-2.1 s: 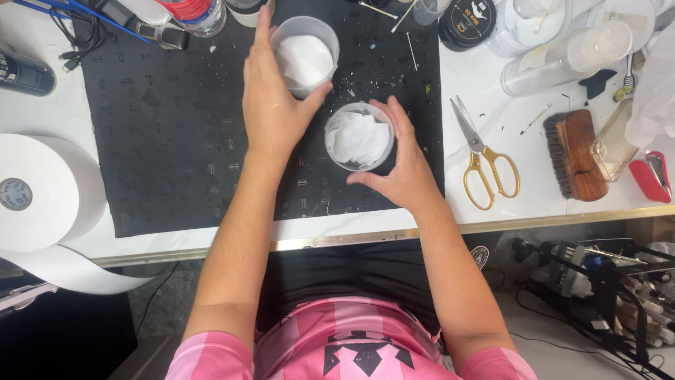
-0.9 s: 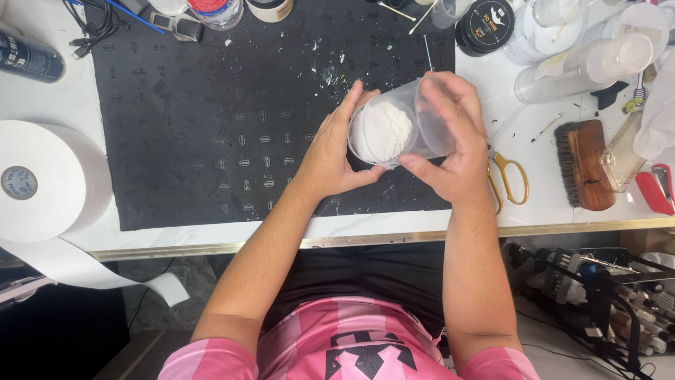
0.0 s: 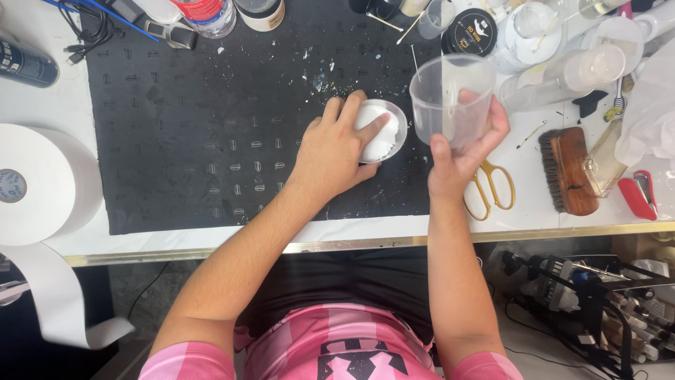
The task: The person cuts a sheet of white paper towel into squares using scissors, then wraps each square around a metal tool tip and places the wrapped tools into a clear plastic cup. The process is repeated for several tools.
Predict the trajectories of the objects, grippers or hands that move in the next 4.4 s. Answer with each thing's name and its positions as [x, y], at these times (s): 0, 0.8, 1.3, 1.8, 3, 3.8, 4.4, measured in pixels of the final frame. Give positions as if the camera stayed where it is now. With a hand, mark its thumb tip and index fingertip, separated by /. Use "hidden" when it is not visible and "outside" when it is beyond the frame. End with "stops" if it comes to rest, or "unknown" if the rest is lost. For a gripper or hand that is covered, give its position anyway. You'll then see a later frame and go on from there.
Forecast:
clear plastic cup: [452, 101] [367, 66] [274, 50] [268, 51] stops
clear plastic cup: [378, 131] [371, 119] [371, 119] [371, 119] [390, 106] [378, 71] [378, 71]
stack of white paper squares: [377, 131] [365, 116] [365, 116] [365, 116] [387, 113] [372, 74] [372, 74]
thin metal tool: [413, 57] [413, 57] [413, 57] [404, 66] [455, 63] [346, 127] [331, 114]
white paper square: hidden hidden hidden hidden [396, 103] [332, 119] [321, 115]
left hand: [373, 168]/[385, 116] [361, 133]/[312, 37] [290, 99]/[223, 23] [250, 92]/[208, 45] [383, 92]/[380, 82] [328, 110]/[328, 97] [323, 107]/[324, 89]
right hand: [436, 134]/[493, 101] [352, 129]/[398, 46] [423, 71]/[436, 59] [406, 75]/[414, 69] [443, 70]/[448, 52] [371, 131]/[382, 132] [347, 123]/[352, 118]

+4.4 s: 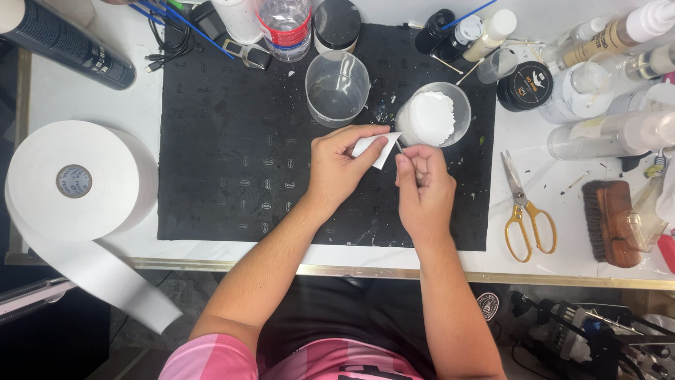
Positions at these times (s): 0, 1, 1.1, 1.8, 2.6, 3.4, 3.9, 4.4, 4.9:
thin metal tool: [401, 150] [400, 158] [398, 154] [384, 149] hidden [394, 152] [391, 148] [388, 145] [386, 141]
left hand: [382, 141]/[385, 126] [379, 144]/[379, 131] [379, 146]/[380, 132] [377, 146]/[381, 132] [374, 147]/[378, 131] [379, 147]/[368, 129] [375, 147]/[377, 133] [371, 150]/[375, 139] [374, 138]/[370, 127]
right hand: [400, 157]/[404, 154] [391, 151]/[397, 149] [391, 149]/[395, 147] [390, 148]/[382, 156] [387, 148]/[387, 148] [386, 149]/[394, 140] [383, 149]/[384, 144] [389, 145]/[380, 159] [397, 136]/[381, 146]

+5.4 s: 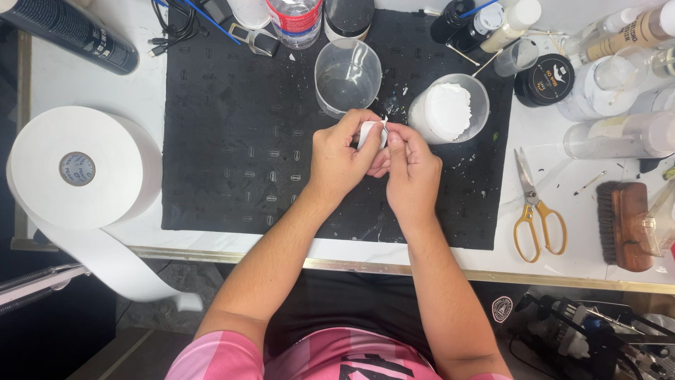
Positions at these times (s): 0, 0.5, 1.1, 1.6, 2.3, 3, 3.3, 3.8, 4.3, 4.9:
thin metal tool: [394, 143] [392, 151] [391, 137] [398, 157] [395, 158] [414, 172] [419, 175] [427, 170] [423, 158] [416, 156]
white paper square: [372, 133] [367, 131] [367, 131] [341, 86] [361, 113] [360, 106] stops
white paper square: hidden hidden hidden hidden hidden hidden hidden [439, 128] [399, 154] [395, 154]
left hand: [379, 126]/[376, 119] [377, 125]/[375, 120] [363, 115]/[365, 105] [340, 58]/[336, 51] [360, 92]/[354, 82] [432, 110]/[439, 90] [438, 92]/[441, 86] [425, 126]/[412, 125] [402, 149]/[402, 137] [401, 146]/[402, 134]
right hand: [391, 133]/[382, 126] [384, 137]/[386, 131] [398, 143]/[386, 151] [403, 161]/[396, 164] [400, 162]/[394, 163] [414, 177]/[411, 174] [415, 180]/[419, 173] [426, 177]/[426, 170] [416, 153]/[418, 144] [410, 153]/[412, 146]

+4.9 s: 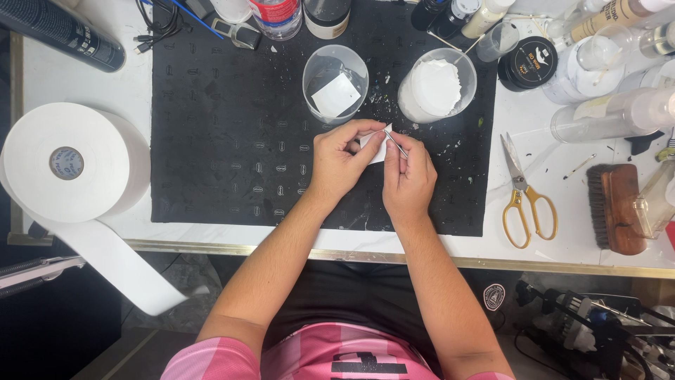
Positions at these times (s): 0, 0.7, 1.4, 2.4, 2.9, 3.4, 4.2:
thin metal tool: [398, 146] [388, 138] hidden [379, 135] [386, 145] [386, 148] [395, 149]
white paper square: [376, 145] [374, 147] [386, 135] [361, 138] [364, 136] [325, 103] [336, 106]
left hand: [381, 136]/[382, 123] [380, 138]/[383, 127] [381, 144]/[383, 133] [372, 136]/[367, 123] [361, 137]/[368, 122] [325, 109]/[328, 96] [341, 99]/[327, 90]
right hand: [391, 143]/[393, 135] [389, 142]/[390, 140] [389, 142]/[388, 146] [382, 137]/[371, 138] [375, 141]/[373, 144] [394, 153]/[384, 159] [402, 154]/[390, 155]

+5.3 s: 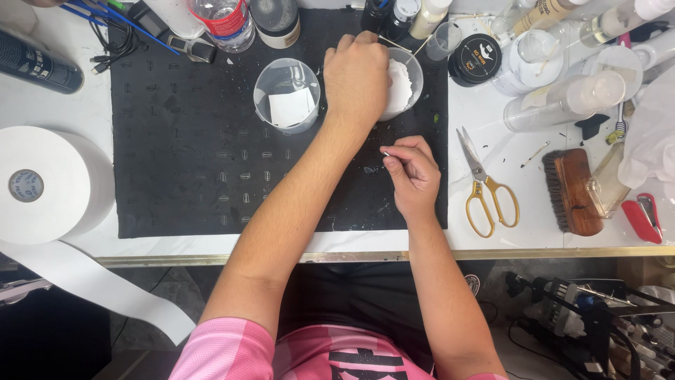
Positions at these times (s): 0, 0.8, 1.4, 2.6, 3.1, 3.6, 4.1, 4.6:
thin metal tool: [387, 155] [378, 147] [362, 144] [355, 140] [353, 137] [354, 137] [363, 137] [370, 133]
left hand: [381, 79]/[376, 66] [341, 140]/[340, 120] [335, 136]/[327, 132] [337, 132]/[335, 125] [337, 134]/[336, 126] [339, 133]/[338, 124] [344, 136]/[335, 123] [328, 127]/[325, 117]
right hand: [385, 157]/[385, 149] [381, 148]/[378, 141] [357, 142]/[358, 136] [352, 140]/[352, 135] [351, 139]/[351, 133] [359, 139]/[351, 145] [357, 136]/[360, 131] [370, 132]/[370, 133]

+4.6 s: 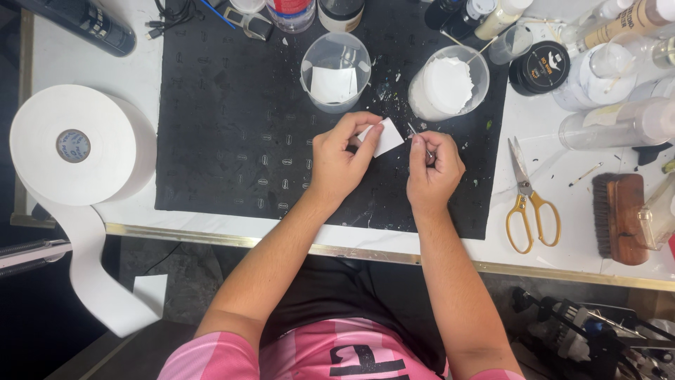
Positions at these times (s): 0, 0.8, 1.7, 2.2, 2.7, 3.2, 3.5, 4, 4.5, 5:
white paper square: [384, 137] [325, 79] stops
white paper square: hidden hidden [428, 99] [392, 131] [392, 134] [397, 136] [396, 137] [397, 140] [395, 141] [410, 134]
left hand: [379, 126]/[378, 116] [412, 80]/[412, 63] [431, 107]/[418, 98] [392, 137]/[393, 124] [393, 131]/[396, 111] [390, 127]/[392, 116] [390, 126]/[390, 118] [389, 129]/[391, 121] [391, 132]/[392, 124] [399, 137]/[399, 131]
right hand: [419, 136]/[418, 138] [419, 137]/[419, 140] [425, 140]/[426, 142] [406, 138]/[409, 132] [404, 135]/[407, 130] [405, 135]/[407, 129] [403, 137]/[405, 129] [403, 136]/[404, 131] [404, 137]/[405, 131] [416, 138]/[405, 147]

